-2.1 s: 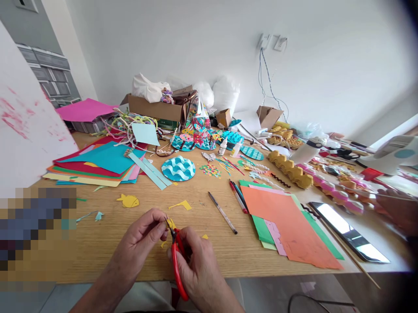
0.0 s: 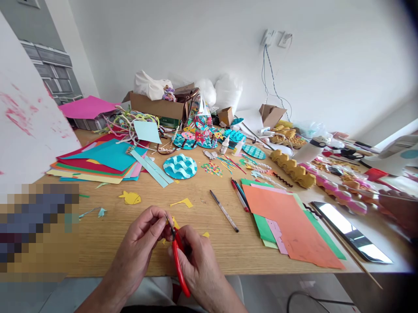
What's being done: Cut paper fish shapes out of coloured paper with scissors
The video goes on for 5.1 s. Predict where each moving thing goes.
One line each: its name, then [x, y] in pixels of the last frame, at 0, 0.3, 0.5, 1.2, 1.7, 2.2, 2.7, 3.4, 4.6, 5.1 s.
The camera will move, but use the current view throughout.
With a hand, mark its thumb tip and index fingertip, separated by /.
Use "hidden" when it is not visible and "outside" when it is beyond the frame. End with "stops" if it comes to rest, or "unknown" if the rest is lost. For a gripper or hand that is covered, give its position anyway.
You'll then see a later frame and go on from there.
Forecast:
red-handled scissors: [178, 250] [178, 251] [178, 251] [182, 222] [190, 219] [184, 245] [180, 247] [180, 248] [178, 254] [176, 248]
small yellow paper piece: hidden hidden hidden [168, 232] [172, 221] [166, 215] [168, 216] [169, 219] [158, 220] [157, 221]
left hand: [171, 217]/[172, 225] [170, 218]/[171, 226] [169, 217]/[169, 225] [173, 229]/[162, 238] [174, 221]/[172, 232] [168, 215]/[167, 222] [173, 217]/[170, 220] [173, 219]/[172, 225] [161, 219]/[159, 224] [160, 220]/[158, 226]
right hand: [173, 245]/[178, 253] [174, 247]/[182, 255] [174, 248]/[183, 257] [170, 230]/[180, 223] [172, 221]/[183, 215] [178, 240]/[184, 246] [175, 241]/[182, 248] [174, 243]/[183, 252] [174, 251]/[182, 260] [170, 246]/[178, 253]

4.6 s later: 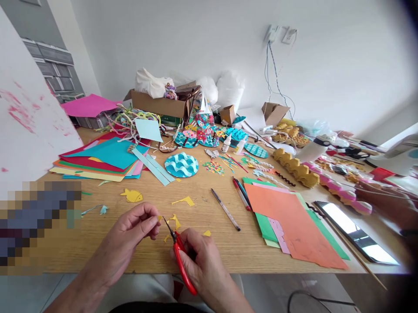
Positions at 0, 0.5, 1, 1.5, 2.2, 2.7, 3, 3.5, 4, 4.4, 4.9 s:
red-handled scissors: [179, 252] [177, 246] [177, 250] [183, 244] [195, 218] [199, 218] [202, 220] [214, 231] [208, 230] [225, 228] [236, 230]
small yellow paper piece: [159, 218] [158, 219] [158, 225] [160, 226] [179, 222] [184, 221] hidden hidden hidden hidden hidden
left hand: [162, 217]/[160, 222] [161, 218]/[159, 224] [162, 222]/[161, 227] [161, 221]/[160, 228] [180, 219]/[176, 227] [184, 214]/[182, 224] [184, 218]/[181, 224] [222, 172]/[221, 169] [220, 171]/[221, 167] [215, 179]/[215, 177] [192, 223]/[198, 228]
right hand: [175, 249]/[183, 258] [171, 244]/[179, 250] [171, 250]/[180, 257] [172, 243]/[182, 247] [176, 224]/[188, 216] [180, 225]/[193, 216] [188, 225]/[200, 221] [199, 235]/[207, 231] [199, 239]/[206, 234] [211, 229]/[215, 227] [228, 231]/[231, 231]

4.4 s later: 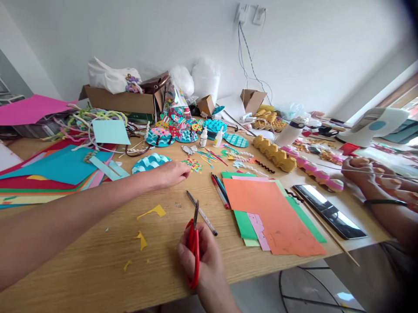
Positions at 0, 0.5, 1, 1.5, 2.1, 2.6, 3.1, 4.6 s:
red-handled scissors: [194, 242] [207, 242] [214, 242] [193, 244] [167, 246] [155, 242] [148, 285] [144, 292]
small yellow paper triangle: [177, 248] [177, 248] [181, 248] hidden hidden [140, 246] [123, 250] [114, 260]
left hand: [189, 180]/[189, 178] [159, 240]/[168, 243] [178, 244]/[181, 254] [162, 242]/[163, 249] [145, 247]/[155, 239] [140, 246]/[141, 258] [126, 247]/[127, 260] [119, 252]/[119, 262]
right hand: [177, 246]/[184, 241] [198, 244]/[201, 243] [204, 242]/[207, 243] [176, 251]/[182, 243] [147, 251]/[159, 244] [146, 248]/[150, 242] [141, 278]/[151, 286] [138, 287]/[147, 300]

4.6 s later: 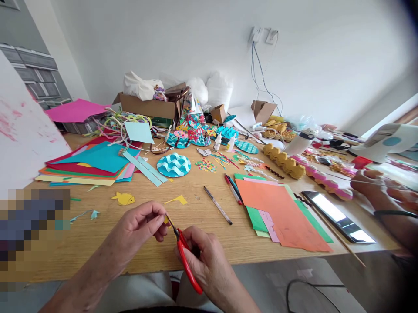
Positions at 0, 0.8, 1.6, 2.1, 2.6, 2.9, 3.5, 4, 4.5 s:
red-handled scissors: [182, 250] [180, 252] [178, 257] [179, 257] [178, 258] [177, 257] [177, 258] [176, 260] [178, 262]
small yellow paper triangle: [166, 220] [161, 217] [160, 225] [161, 226] [159, 225] [160, 224] [158, 224] [157, 230] [158, 232]
left hand: [167, 216]/[167, 224] [163, 218]/[164, 227] [163, 224]/[162, 234] [164, 226]/[162, 236] [162, 223]/[161, 232] [161, 223]/[162, 230] [159, 224]/[158, 230] [158, 226]/[158, 235] [160, 230]/[159, 237]
right hand: [178, 246]/[185, 256] [177, 249]/[185, 259] [173, 252]/[178, 262] [176, 254]/[181, 263] [174, 256]/[182, 266] [170, 252]/[181, 265] [172, 253]/[182, 266] [168, 259]/[177, 266] [172, 258]/[180, 269]

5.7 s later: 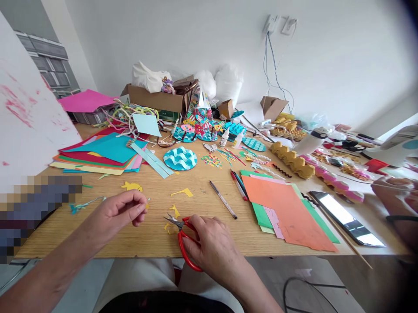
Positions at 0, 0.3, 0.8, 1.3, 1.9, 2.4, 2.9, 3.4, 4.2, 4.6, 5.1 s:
red-handled scissors: [185, 237] [188, 236] [202, 227] [198, 228] [218, 224] [213, 223] stops
small yellow paper triangle: [146, 206] [161, 206] hidden hidden hidden hidden hidden hidden hidden hidden hidden
yellow paper scraps: [176, 211] [176, 211] [176, 211] [176, 211] [176, 211] [176, 211] [175, 217] [175, 218] [169, 225] [172, 224] [173, 228]
left hand: [149, 205]/[146, 211] [161, 205]/[158, 212] [216, 163]/[216, 160] unknown
right hand: [187, 236]/[188, 234] [191, 237]/[192, 238] [197, 232]/[205, 235] [195, 230]/[197, 236] [210, 219]/[212, 228] [207, 218]/[209, 226] stops

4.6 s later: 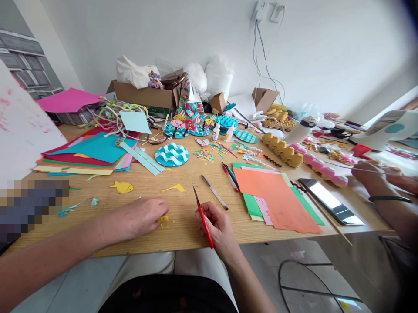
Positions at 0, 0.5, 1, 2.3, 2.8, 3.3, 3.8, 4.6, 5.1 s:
yellow paper scraps: [164, 220] [166, 223] [170, 221] [101, 200] [82, 202] stops
left hand: [156, 219]/[160, 223] [159, 214]/[161, 225] [163, 217]/[166, 224] [93, 198]/[92, 207] [77, 196]/[75, 205] [106, 197]/[110, 203] [157, 217]/[159, 224] [161, 211]/[164, 221] [162, 211]/[165, 222]

